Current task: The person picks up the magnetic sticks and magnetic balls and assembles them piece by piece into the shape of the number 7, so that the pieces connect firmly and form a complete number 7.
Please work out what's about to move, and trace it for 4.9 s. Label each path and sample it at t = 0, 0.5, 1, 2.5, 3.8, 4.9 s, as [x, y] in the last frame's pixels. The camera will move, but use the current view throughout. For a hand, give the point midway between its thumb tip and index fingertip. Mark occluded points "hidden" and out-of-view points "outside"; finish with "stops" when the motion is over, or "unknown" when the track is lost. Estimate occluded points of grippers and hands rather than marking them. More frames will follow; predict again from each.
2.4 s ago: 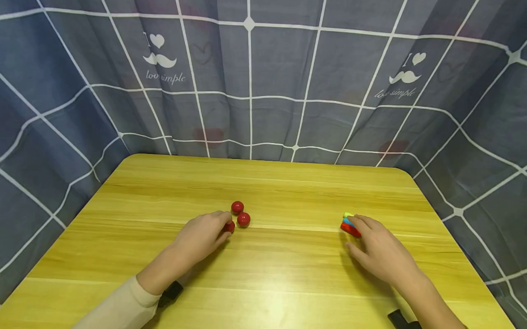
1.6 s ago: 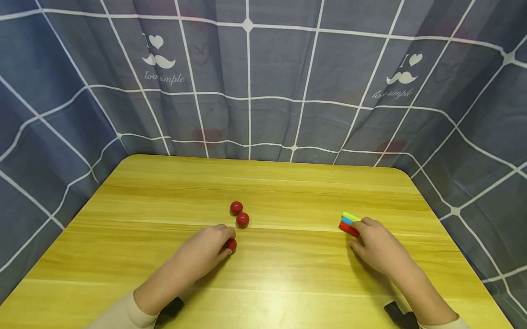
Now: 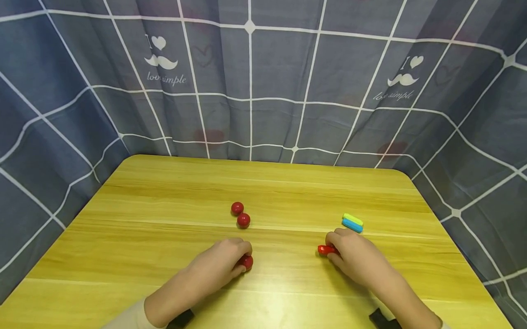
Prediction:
red magnetic stick: [327, 250] [315, 253] [296, 260] [265, 269] stops
right hand: [328, 257] [313, 260] [296, 266] [270, 276] [256, 237] [248, 231]

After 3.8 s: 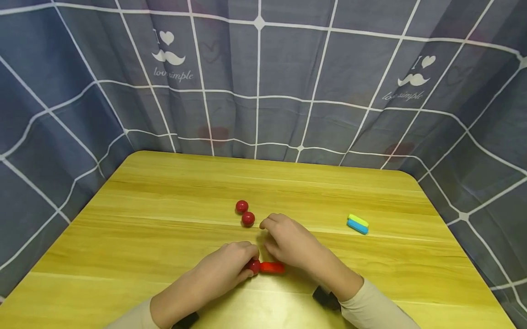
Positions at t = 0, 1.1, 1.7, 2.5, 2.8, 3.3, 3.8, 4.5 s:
red magnetic ball: [254, 266] [254, 266] [251, 261] [248, 255] stops
red magnetic ball: [248, 219] [255, 226] [270, 234] [284, 249] [286, 254] [285, 256] stops
red magnetic stick: [273, 268] [272, 266] [268, 261] [265, 256] stops
left hand: [252, 273] [252, 273] [248, 267] [247, 261] stops
right hand: [262, 236] [253, 230] [267, 237] [282, 253] [285, 259] [282, 262] [284, 260] [323, 238]

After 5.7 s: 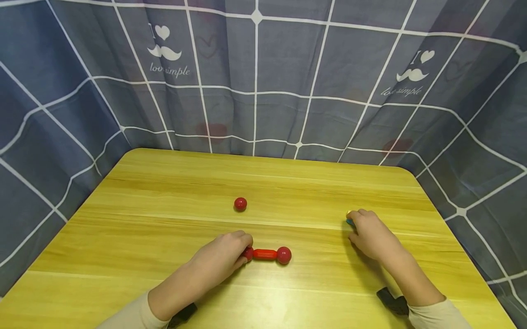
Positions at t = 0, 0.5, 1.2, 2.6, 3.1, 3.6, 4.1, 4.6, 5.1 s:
red magnetic ball: [248, 254] [248, 253] [248, 254] [257, 240] [261, 235] stops
red magnetic ball: [283, 255] [283, 255] [283, 255] [291, 243] stops
red magnetic stick: [265, 254] [265, 254] [265, 254] [273, 242] stops
blue magnetic stick: [351, 223] [355, 227] [348, 236] [329, 251] [314, 259] [304, 265] [292, 268] [293, 260] [292, 260]
right hand: [349, 228] [356, 230] [348, 242] [326, 257] [312, 264] [301, 267] [292, 269] [292, 262] [292, 262]

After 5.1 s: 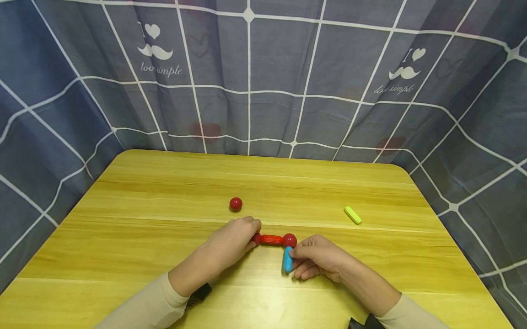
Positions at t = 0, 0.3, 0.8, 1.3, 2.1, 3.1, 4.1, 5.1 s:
yellow-green magnetic stick: [352, 215] [352, 215] [352, 215] [352, 214] [351, 214] [348, 218] [338, 228] [330, 245]
right hand: [288, 262] [291, 262] [311, 242] [333, 219] [349, 214] [350, 222] [340, 232] [330, 250]

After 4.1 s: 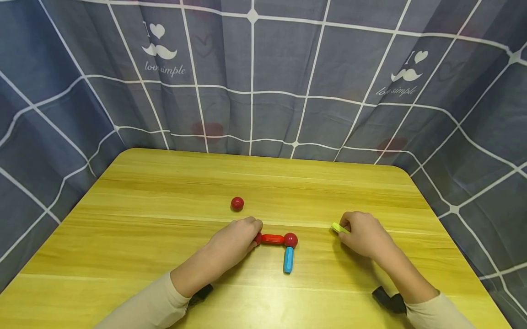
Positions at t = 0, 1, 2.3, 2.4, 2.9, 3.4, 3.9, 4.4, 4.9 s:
yellow-green magnetic stick: [339, 228] [331, 245] [310, 275] [308, 276] [299, 280] [294, 286] [287, 286] [291, 293] [292, 293]
right hand: [341, 232] [331, 250] [315, 282] [312, 283] [304, 290] [297, 295] [292, 296] [289, 297] [297, 290]

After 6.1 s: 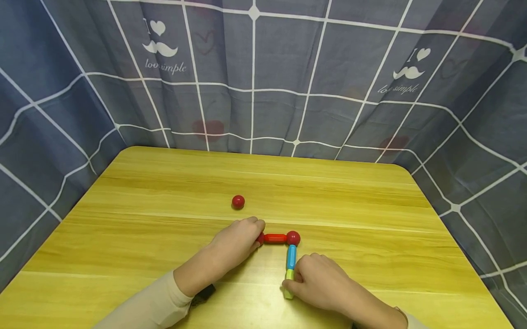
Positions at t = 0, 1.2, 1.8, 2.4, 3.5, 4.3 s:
red magnetic ball: [238, 202] [238, 202] [241, 203] [234, 222] [251, 267] [266, 283]
blue magnetic stick: [291, 257] [291, 258] [290, 268] [294, 250] [292, 244] [288, 240]
yellow-green magnetic stick: [289, 283] [284, 284] [284, 285] [285, 285] [283, 279] [279, 274]
left hand: [257, 242] [256, 231] [240, 205] [234, 227] [250, 270] [267, 291]
right hand: [293, 292] [292, 283] [286, 278] [281, 285] [279, 281] [276, 275]

